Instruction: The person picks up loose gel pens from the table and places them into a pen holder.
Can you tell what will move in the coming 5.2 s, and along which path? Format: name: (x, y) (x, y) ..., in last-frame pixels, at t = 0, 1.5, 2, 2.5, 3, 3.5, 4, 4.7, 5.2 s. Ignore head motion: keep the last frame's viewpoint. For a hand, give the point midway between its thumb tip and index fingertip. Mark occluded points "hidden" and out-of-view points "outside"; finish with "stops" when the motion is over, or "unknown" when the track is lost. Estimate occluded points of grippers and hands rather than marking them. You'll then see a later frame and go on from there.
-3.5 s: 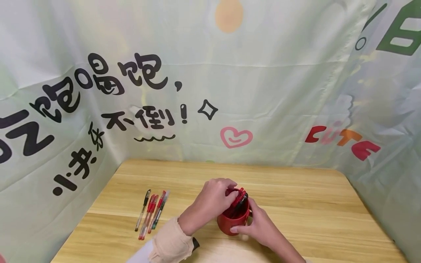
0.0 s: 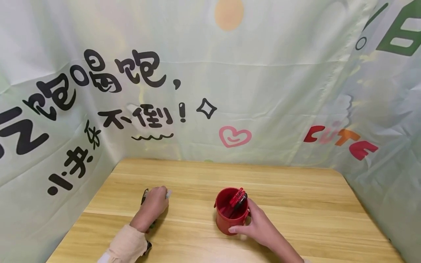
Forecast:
gel pen with frosted cap: (162, 209) (170, 201) (180, 196) (192, 192) (206, 189) (217, 186) (232, 192) (240, 206) (242, 208)
left hand: (169, 199) (182, 186) (193, 181) (205, 176) (219, 173) (228, 171) (240, 181) (251, 204) (250, 209)

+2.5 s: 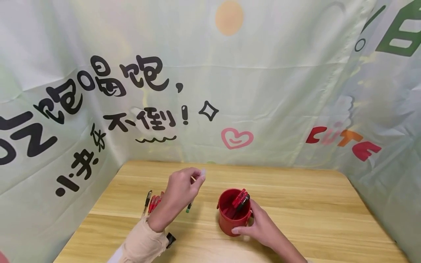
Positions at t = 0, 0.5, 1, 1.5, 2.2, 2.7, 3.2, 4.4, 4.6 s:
gel pen with frosted cap: (195, 193) (208, 189) (219, 186) (234, 192) (242, 206) stops
left hand: (207, 177) (221, 174) (230, 172) (241, 181) (253, 204) (252, 210) (251, 211) (242, 198) (233, 194)

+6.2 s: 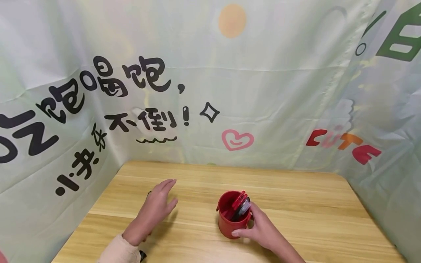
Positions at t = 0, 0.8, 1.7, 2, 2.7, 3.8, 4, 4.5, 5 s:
black gel pen: (143, 212) (143, 212) (143, 212) (140, 213) (138, 212) (147, 200) (152, 197) (163, 188) (176, 184)
left hand: (179, 191) (160, 193) (148, 202) (147, 205) (144, 206) (154, 191) (158, 187) (171, 178) (184, 175)

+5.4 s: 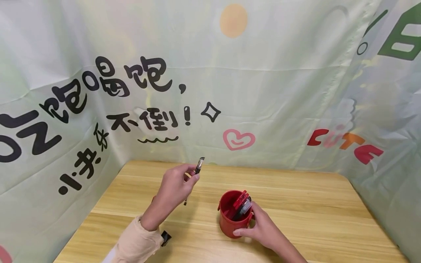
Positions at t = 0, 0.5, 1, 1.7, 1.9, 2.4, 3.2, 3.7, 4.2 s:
black gel pen: (193, 181) (213, 183) (230, 190) (243, 205) (245, 208) (246, 212) (246, 209) (242, 209) (242, 209)
left hand: (202, 174) (222, 177) (240, 186) (251, 206) (252, 210) (252, 216) (248, 219) (250, 206) (232, 189)

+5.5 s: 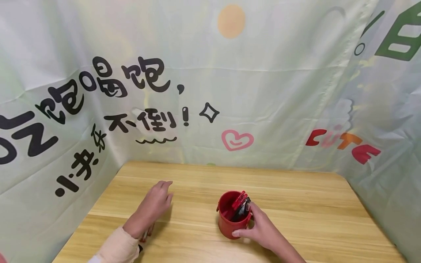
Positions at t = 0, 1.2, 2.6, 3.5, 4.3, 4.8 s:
red gel pen: hidden (146, 221) (143, 217) (149, 206) (165, 194) (184, 187)
left hand: (174, 190) (156, 203) (153, 209) (161, 195) (178, 183) (199, 177)

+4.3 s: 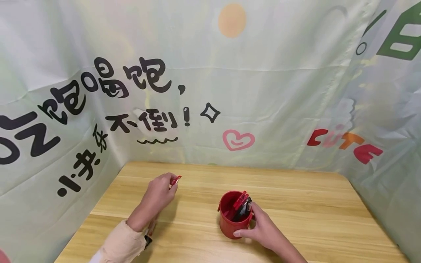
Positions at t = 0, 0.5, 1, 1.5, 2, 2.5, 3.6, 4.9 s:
red gel pen: (166, 194) (185, 188) (199, 185) (209, 184) (222, 183) (235, 190) (243, 209) (245, 216)
left hand: (179, 183) (200, 177) (214, 176) (224, 177) (236, 178) (249, 184) (255, 208) (254, 216)

